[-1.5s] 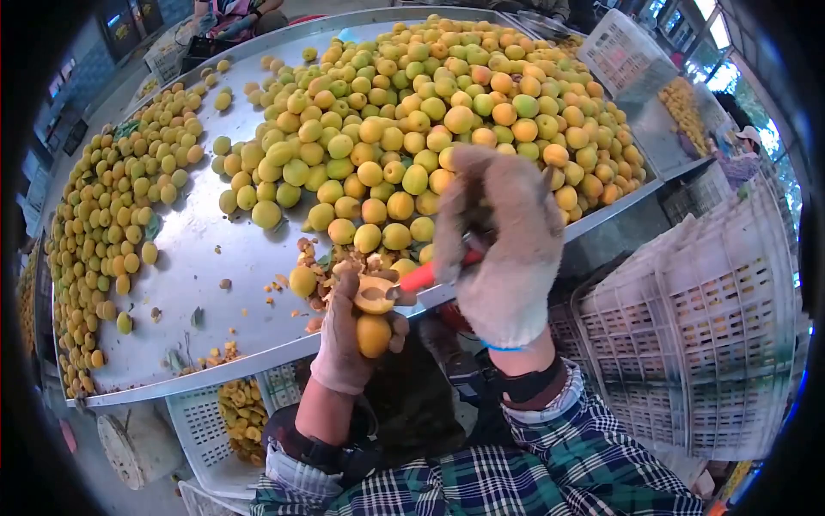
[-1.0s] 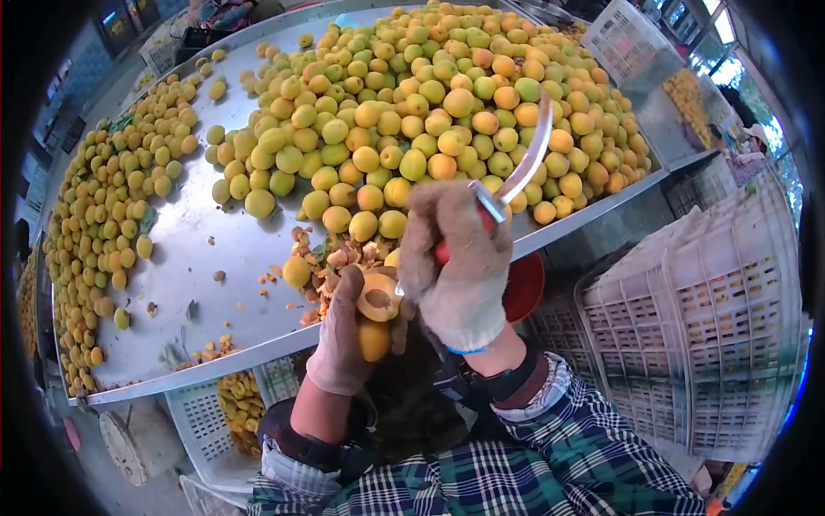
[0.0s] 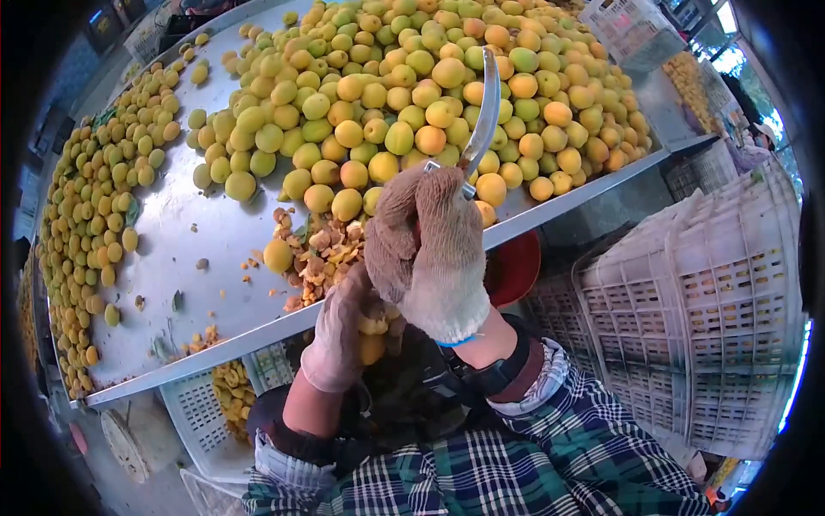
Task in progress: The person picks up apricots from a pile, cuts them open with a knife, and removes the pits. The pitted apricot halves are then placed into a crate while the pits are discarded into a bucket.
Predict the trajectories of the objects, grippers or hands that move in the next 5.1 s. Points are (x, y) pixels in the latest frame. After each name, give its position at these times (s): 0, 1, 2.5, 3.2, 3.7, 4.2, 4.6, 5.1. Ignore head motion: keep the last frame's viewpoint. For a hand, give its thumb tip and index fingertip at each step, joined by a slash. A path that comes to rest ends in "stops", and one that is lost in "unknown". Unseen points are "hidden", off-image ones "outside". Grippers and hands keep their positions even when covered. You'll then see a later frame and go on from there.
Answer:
red-handled curved knife with scoop end: (451, 184) (429, 188) (419, 209) (306, 302) (340, 230) (560, 144) (517, 177) (467, 191)
halved orange apricot: (373, 335) (371, 337) (365, 344) (318, 328) (209, 314) (202, 427) hidden hidden
orange apricot: (482, 214) (482, 214) (482, 214) (482, 214) (482, 214) (482, 214) (482, 214) (460, 215)
left hand: (351, 270)/(399, 267) (352, 271)/(403, 276) (353, 273)/(396, 297) (269, 251)/(326, 242) (159, 279)/(202, 270) (176, 408)/(186, 415) (166, 362)/(177, 374) (310, 271)/(319, 260)
right hand: (436, 173)/(397, 217) (436, 161)/(395, 217) (437, 168)/(406, 207) (318, 311)/(313, 281) (336, 254)/(357, 242) (539, 137)/(535, 161) (521, 195)/(521, 192) (472, 209)/(484, 191)

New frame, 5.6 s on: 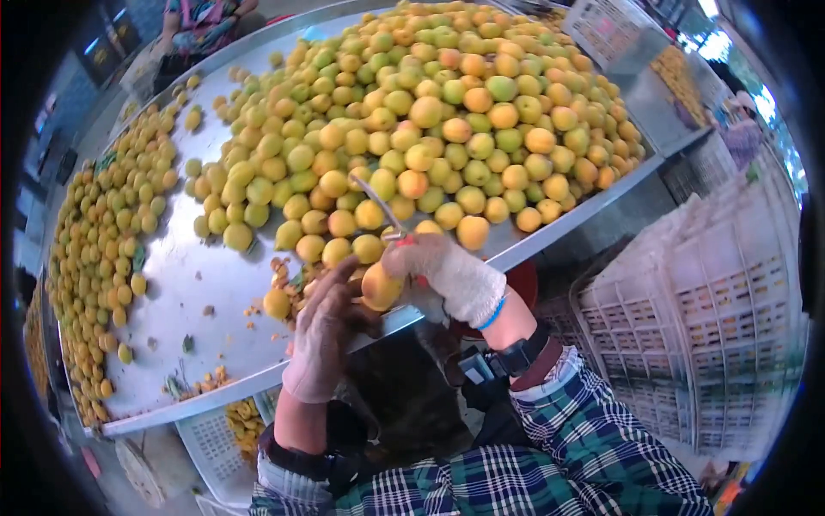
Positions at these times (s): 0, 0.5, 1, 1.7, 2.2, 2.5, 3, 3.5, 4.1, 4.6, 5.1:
red-handled curved knife with scoop end: (400, 236) (335, 268) (304, 308) (318, 325) (310, 333) (308, 338) (310, 347) (314, 349) (312, 337) (319, 333) (342, 326)
orange apricot: (380, 284) (309, 311) (293, 314) (299, 329) (292, 337) (273, 330) (268, 326) (269, 331) (284, 306) (307, 305) (305, 307)
left hand: (338, 285)/(359, 267) (281, 312)/(314, 286) (259, 301)/(294, 283) (272, 315)/(302, 312) (276, 322)/(282, 306) (227, 308)/(278, 309) (221, 307)/(276, 305) (221, 312)/(278, 308) (274, 318)/(270, 295) (295, 314)/(279, 287) (308, 308)/(307, 292)
right hand: (391, 265)/(391, 267) (313, 284)/(325, 287) (299, 331)/(293, 294) (331, 341)/(316, 285) (306, 371)/(301, 346) (298, 353)/(314, 288) (308, 362)/(309, 302) (309, 362)/(316, 311) (304, 347)/(297, 301) (307, 344)/(303, 293) (337, 336)/(332, 281)

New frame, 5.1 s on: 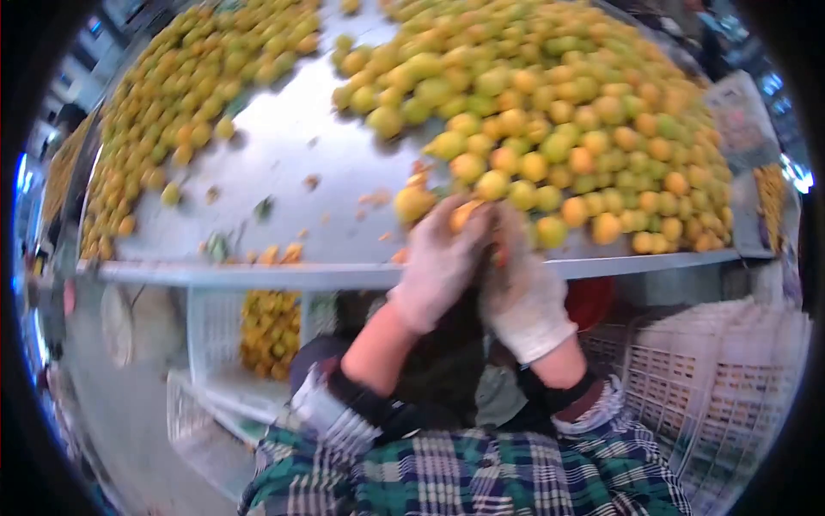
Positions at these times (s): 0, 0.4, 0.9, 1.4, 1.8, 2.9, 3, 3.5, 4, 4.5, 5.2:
red-handled curved knife with scoop end: (499, 253) (507, 268) (515, 268) (523, 253) (634, 241) (617, 234) (603, 228) (635, 221) (638, 212) (590, 214) (603, 226)
orange apricot: (469, 218) (516, 252) (518, 256) (471, 232) (509, 259) (526, 307) (520, 305) (446, 218) (466, 220) hidden hidden
left hand: (487, 218)/(480, 204) (536, 270)/(521, 239) (518, 274)/(526, 231) (451, 189)/(491, 211) (495, 202)/(523, 244) (547, 266)/(539, 266) (550, 265)/(539, 251) (476, 211)/(469, 205) (481, 227)/(481, 190) (497, 216)/(497, 198) (230, 284)/(221, 262)
right hand: (486, 261)/(512, 205) (505, 266)/(516, 249) (515, 269)/(511, 254) (513, 257)/(518, 215) (633, 201)/(604, 185) (625, 199)/(600, 209) (621, 194)/(603, 202) (646, 182)/(628, 189) (625, 203)/(630, 209) (593, 226)/(596, 208) (581, 224)/(585, 180)

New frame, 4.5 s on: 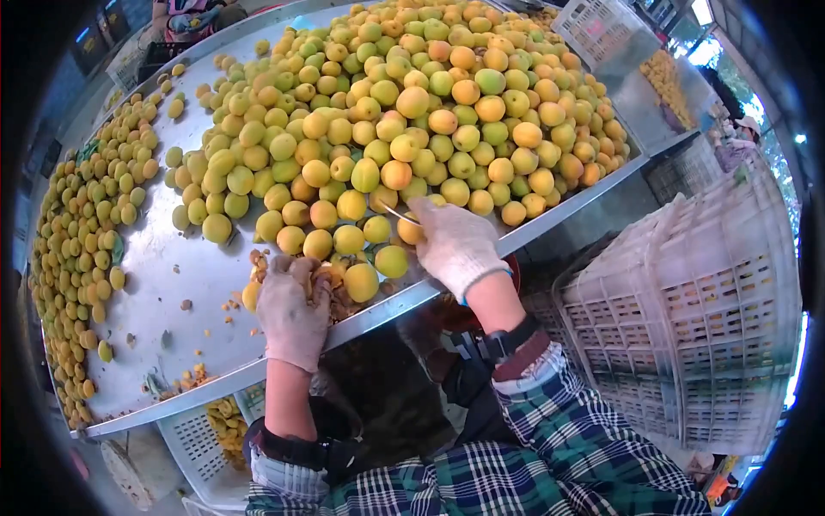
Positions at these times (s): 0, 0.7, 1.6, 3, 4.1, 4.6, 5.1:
red-handled curved knife with scoop end: (423, 226) (407, 251) (324, 287) (304, 347) (296, 348) (301, 351) (301, 342)
yellow-orange apricot: (411, 228) (372, 246) (291, 310) (268, 341) (255, 323) (267, 329) (286, 332)
left hand: (319, 281)/(312, 265) (163, 417)/(151, 402) (278, 303)/(303, 281) (225, 314)/(281, 318) (244, 328)/(266, 297) (226, 317)/(274, 297) (282, 330)/(286, 301)
right hand: (429, 236)/(428, 216) (373, 266)/(368, 215) (317, 307)/(311, 247) (302, 365)/(292, 299) (293, 358)/(299, 290) (293, 356)/(292, 297) (314, 354)/(309, 294)

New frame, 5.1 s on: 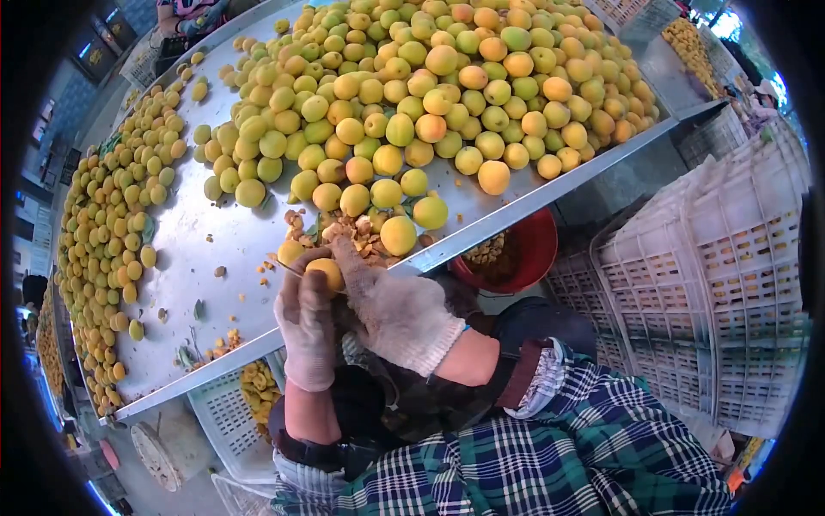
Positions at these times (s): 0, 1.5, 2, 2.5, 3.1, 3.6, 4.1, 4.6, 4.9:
red-handled curved knife with scoop end: (338, 293) (361, 298) (363, 295) (381, 294) (376, 288) (371, 284) (378, 270) (377, 263) (422, 237)
yellow-orange apricot: (322, 277) (350, 281) (356, 288) (361, 292) (348, 277) (348, 271) (316, 271) (323, 275) (320, 279)
left hand: (318, 273)/(323, 250) (355, 279)/(345, 245) (375, 283)/(363, 257) (374, 290)/(354, 256) (351, 283)/(341, 255) (343, 273)/(337, 254) (280, 256)/(321, 235) stops
right hand: (351, 305)/(347, 243) (367, 288)/(371, 268) (367, 297)/(364, 284) (376, 307)/(369, 294) (358, 294)/(337, 248) (345, 283)/(348, 254) (384, 273)/(384, 214) (381, 271)/(377, 200) (400, 224)/(395, 177)

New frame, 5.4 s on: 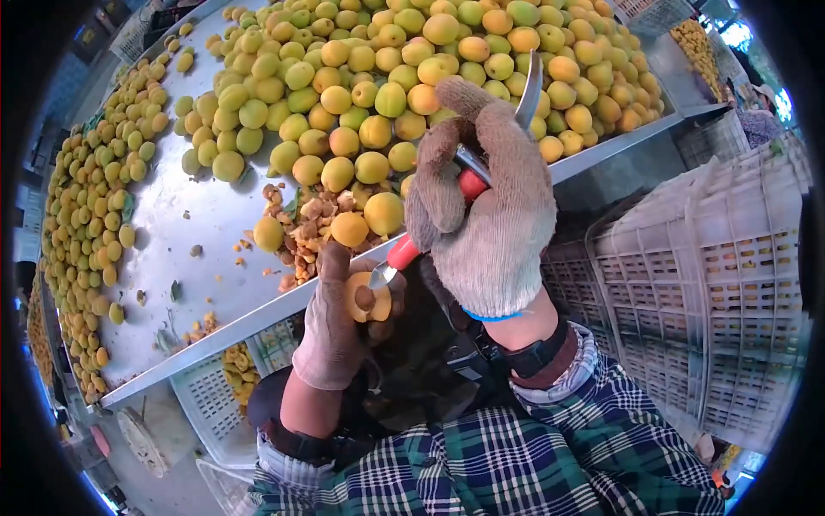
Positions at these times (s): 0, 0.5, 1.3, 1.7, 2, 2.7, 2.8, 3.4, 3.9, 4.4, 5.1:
red-handled curved knife with scoop end: (474, 178) (441, 227) (430, 187) (316, 301) (322, 297) (469, 134) (500, 128) (507, 145) (435, 183) (430, 213) (393, 207)
yellow-orange apricot: (367, 297) (383, 311) (355, 308) hidden hidden hidden hidden (348, 225) (265, 236) hidden hidden
yellow-green apricot: (384, 213) (384, 213) (384, 213) (384, 213) (384, 213) (384, 213) (384, 213) (384, 213) (384, 213) (364, 217) (332, 223)
left hand: (323, 238)/(393, 287) (359, 260)/(405, 275) (320, 247)/(374, 301) (251, 240)/(313, 221) (267, 244)/(323, 229) (329, 245)/(312, 215) (354, 244)/(333, 207) (360, 237)/(334, 216) (272, 253)/(248, 235) (184, 372)/(160, 356) (302, 222)/(340, 201)
right hand: (504, 115)/(444, 93) (402, 246)/(406, 196) (451, 118)/(401, 150) (313, 301)/(299, 268) (334, 302)/(328, 275) (446, 142)/(446, 121) (473, 130)/(470, 118) (483, 141)/(476, 121) (438, 194)/(439, 181) (386, 227)/(387, 210) (360, 216)/(348, 180)

